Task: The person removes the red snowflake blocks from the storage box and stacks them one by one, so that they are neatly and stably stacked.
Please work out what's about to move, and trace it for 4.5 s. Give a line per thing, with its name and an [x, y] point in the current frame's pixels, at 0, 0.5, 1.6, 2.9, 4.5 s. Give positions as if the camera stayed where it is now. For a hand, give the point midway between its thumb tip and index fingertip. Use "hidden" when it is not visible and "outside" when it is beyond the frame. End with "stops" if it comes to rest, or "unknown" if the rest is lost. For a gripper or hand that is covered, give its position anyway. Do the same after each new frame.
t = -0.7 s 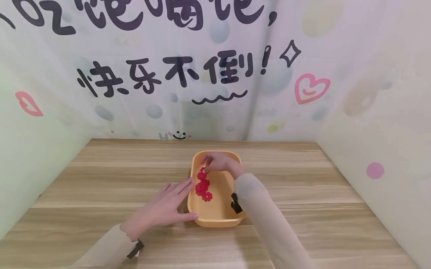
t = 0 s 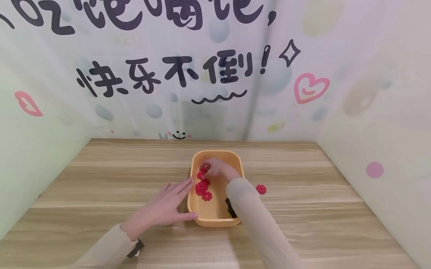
red snowflake block: [201, 176] [201, 175] [204, 174] [219, 171] [261, 184]
right hand: [201, 174] [202, 175] [203, 176] [218, 173] [259, 185]

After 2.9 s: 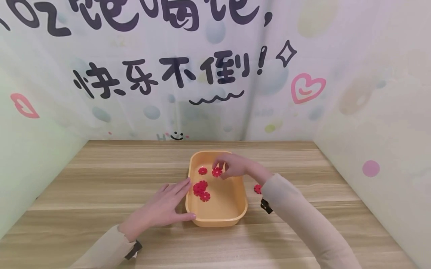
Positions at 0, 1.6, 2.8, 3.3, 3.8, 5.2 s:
red snowflake block: [217, 172] [259, 184] [259, 188] stops
right hand: [216, 174] [257, 185] [258, 190] [258, 190] [258, 190] [259, 185]

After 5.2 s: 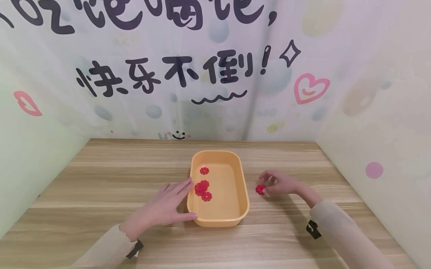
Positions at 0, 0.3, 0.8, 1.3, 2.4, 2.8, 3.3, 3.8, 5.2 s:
red snowflake block: [204, 170] [204, 170] [204, 170] [204, 170] [204, 170] [204, 170] [204, 171] [205, 172] [222, 165]
right hand: [261, 185] [255, 169] [227, 152] [206, 151] [202, 171] [203, 173] [203, 172] [204, 175] [221, 167]

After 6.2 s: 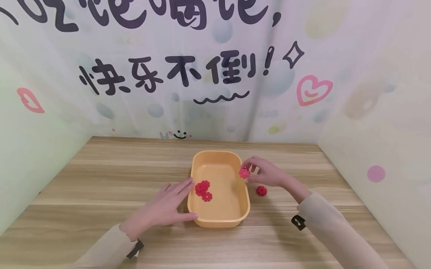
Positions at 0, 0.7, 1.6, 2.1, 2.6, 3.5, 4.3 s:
red snowflake block: [244, 173] [264, 182] [263, 189] stops
right hand: [242, 175] [261, 184] [261, 191] [260, 191] [259, 191] [259, 191] [257, 171]

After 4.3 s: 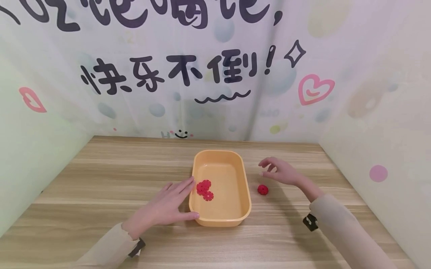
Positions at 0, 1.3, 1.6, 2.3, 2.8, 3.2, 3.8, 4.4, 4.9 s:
red snowflake block: [203, 187] [203, 187] [203, 187] [202, 187] [201, 187] [200, 186] [203, 182] [202, 179] [209, 164]
right hand: [259, 170] [207, 166] [202, 171] [202, 188] [201, 189] [200, 188] [202, 185] [202, 181] [207, 167]

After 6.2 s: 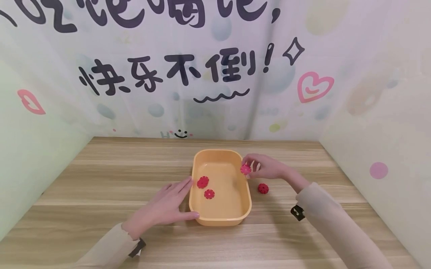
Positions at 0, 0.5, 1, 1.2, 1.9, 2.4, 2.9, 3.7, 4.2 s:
red snowflake block: [245, 170] [260, 176] [265, 185] stops
right hand: [244, 172] [258, 178] [263, 187] stops

